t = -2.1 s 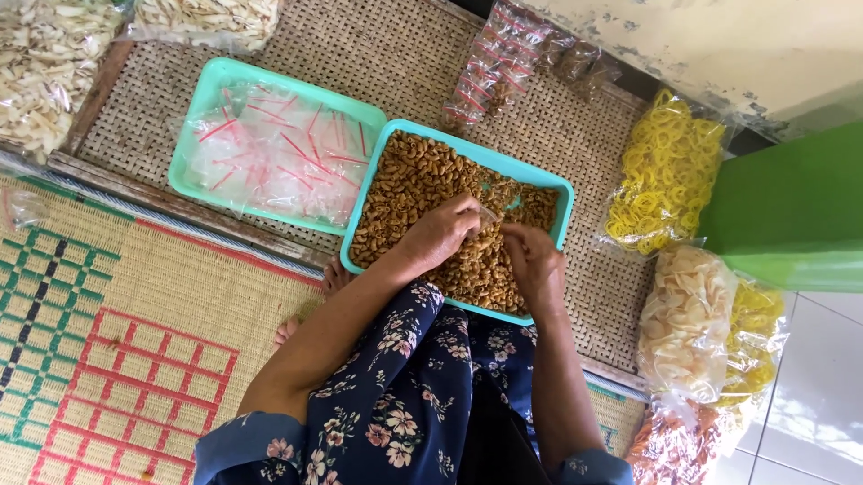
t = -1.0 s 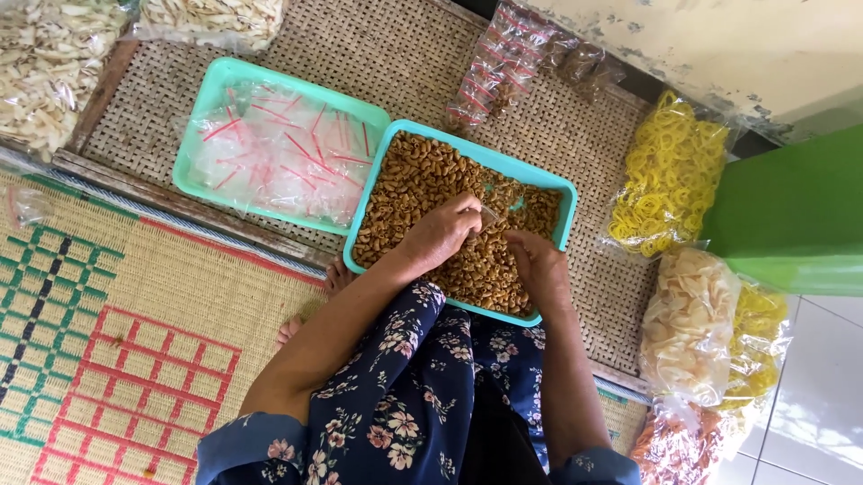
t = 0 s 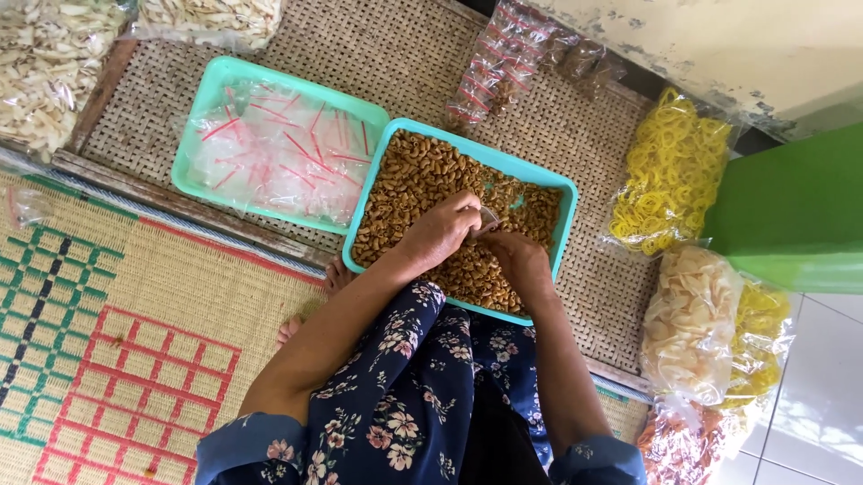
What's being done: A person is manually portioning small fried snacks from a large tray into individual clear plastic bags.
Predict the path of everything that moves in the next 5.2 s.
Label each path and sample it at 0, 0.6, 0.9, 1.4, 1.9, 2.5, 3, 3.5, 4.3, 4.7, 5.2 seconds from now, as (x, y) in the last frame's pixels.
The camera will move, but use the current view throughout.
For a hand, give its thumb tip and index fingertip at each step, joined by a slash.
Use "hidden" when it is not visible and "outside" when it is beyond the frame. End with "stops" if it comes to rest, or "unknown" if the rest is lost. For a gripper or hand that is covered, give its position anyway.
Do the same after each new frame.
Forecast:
right hand: (493, 248)/(487, 240) (525, 227)/(524, 212) (492, 267)/(491, 250) (500, 240)/(502, 229) (512, 220)/(512, 206) (503, 238)/(499, 233) (501, 225)/(499, 215) (489, 251)/(485, 240) (521, 229)/(517, 216) (485, 252)/(482, 241) (504, 218)/(502, 202)

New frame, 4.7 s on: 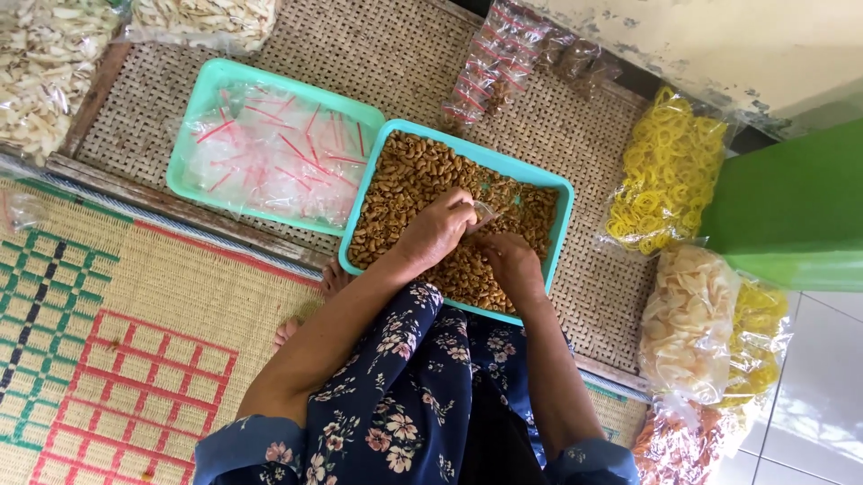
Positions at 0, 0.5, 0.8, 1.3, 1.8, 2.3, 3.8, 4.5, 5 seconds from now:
right hand: (482, 251)/(479, 239) (500, 216)/(498, 201) (497, 262)/(499, 246) (479, 265)/(478, 255) (507, 235)/(507, 223) (480, 277)/(483, 263) (511, 225)/(504, 219) (488, 254)/(488, 241) (505, 220)/(500, 210)

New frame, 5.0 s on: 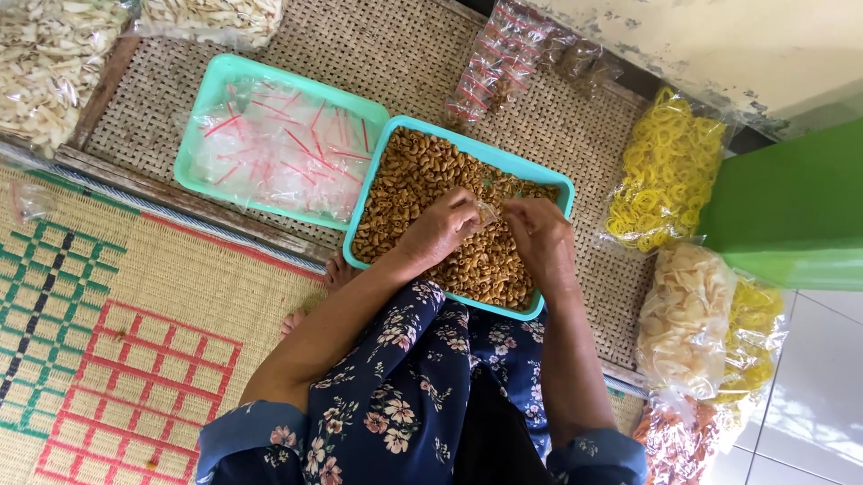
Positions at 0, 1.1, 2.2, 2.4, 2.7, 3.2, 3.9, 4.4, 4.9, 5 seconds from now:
right hand: (510, 215)/(505, 206) (505, 214)/(503, 201) (506, 224)/(501, 220) (511, 213)/(506, 211) (497, 252)/(495, 241) (497, 214)/(497, 199) (495, 242)/(494, 233) (494, 217)/(497, 207) (493, 230)/(494, 222) (501, 213)/(500, 206)

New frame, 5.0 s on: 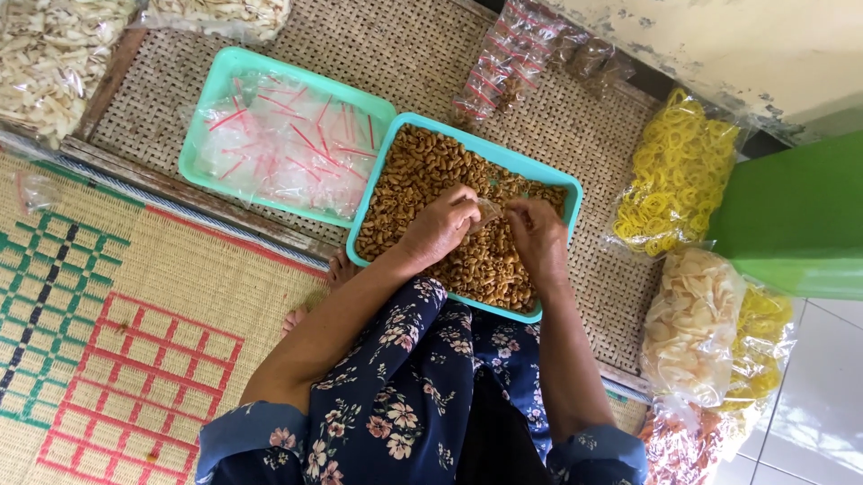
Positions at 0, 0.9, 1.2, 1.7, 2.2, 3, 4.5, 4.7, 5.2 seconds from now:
small clear zip bag of fried snacks: (485, 213) (486, 221) (484, 227) (479, 229) (478, 230) (531, 123) (502, 100) stops
left hand: (468, 213)/(467, 223) (478, 230)/(477, 227) (474, 230)/(474, 225) (472, 222)/(482, 204) (474, 222)/(478, 218) (448, 273)/(466, 265) (334, 170)/(330, 144) (332, 163)/(312, 128) (318, 164)/(319, 142)
right hand: (504, 214)/(503, 207) (492, 231)/(494, 231) (493, 232)/(493, 231) (493, 229)/(496, 227) (484, 229)/(486, 219) (551, 120)/(552, 120) (578, 199)/(576, 188) (585, 215)/(581, 203) (570, 228)/(566, 217)

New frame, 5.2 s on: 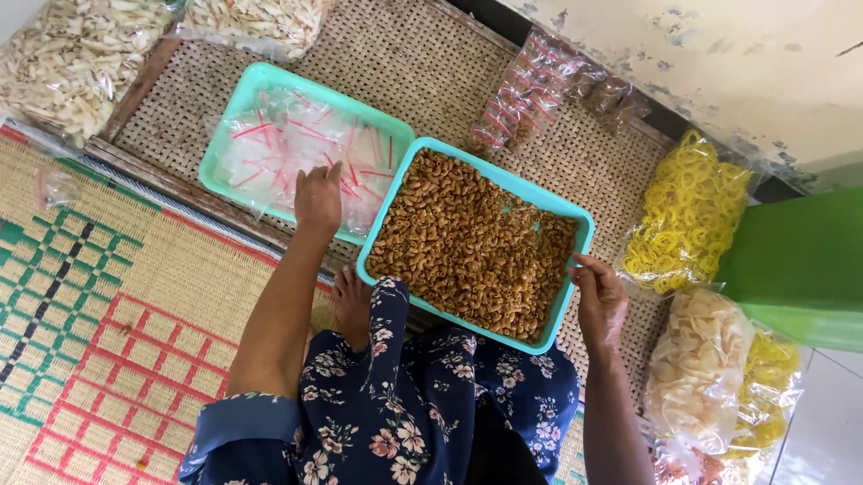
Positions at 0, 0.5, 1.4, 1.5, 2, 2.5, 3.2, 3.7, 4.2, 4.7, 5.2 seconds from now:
small clear zip bag with red seal: hidden (308, 155) (504, 266) (508, 269) (517, 275) (524, 282) (520, 289) (531, 290) (534, 283) (528, 283) (522, 276)
left hand: (335, 186)/(337, 164) (317, 161)/(314, 165) (503, 264)/(505, 256) (502, 265)/(501, 259) (507, 259)/(507, 267) (532, 295)/(530, 247) (516, 268)/(542, 246) (530, 271)/(537, 270) (515, 270)/(519, 276) (511, 286)/(517, 291) (507, 282)/(516, 283)
right hand: (583, 269)/(580, 257) (581, 277)/(576, 266) (521, 268)/(552, 230) (530, 274)/(556, 240) (535, 291)/(528, 275) (551, 278)/(543, 272) (543, 298)/(540, 293) (554, 291)/(550, 288) (554, 284)/(545, 281) (548, 290)/(540, 278) (520, 289)/(520, 276)

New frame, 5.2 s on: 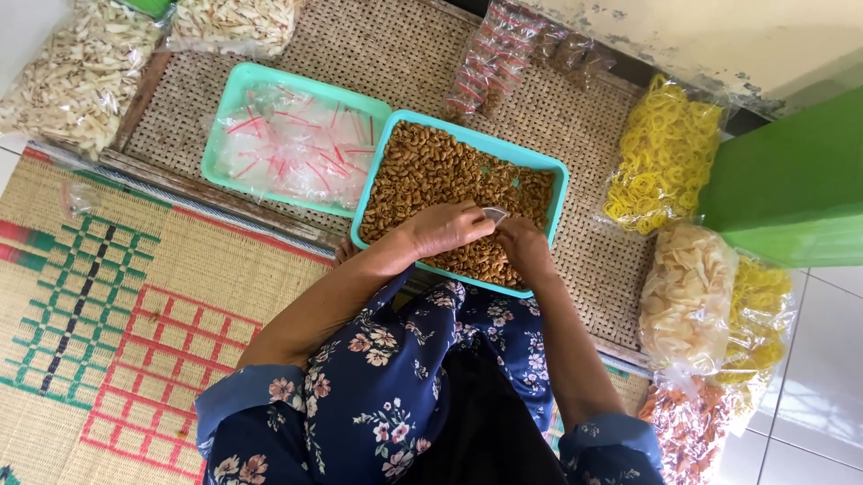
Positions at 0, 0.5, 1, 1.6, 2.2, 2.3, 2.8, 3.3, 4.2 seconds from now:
right hand: (498, 237)/(497, 225) (510, 230)/(505, 222) (513, 227)/(508, 214) (500, 237)/(500, 228) (487, 219)/(497, 220) (490, 228)/(492, 225) (499, 226)/(499, 215) (515, 220)/(513, 204) (502, 211)/(498, 198)

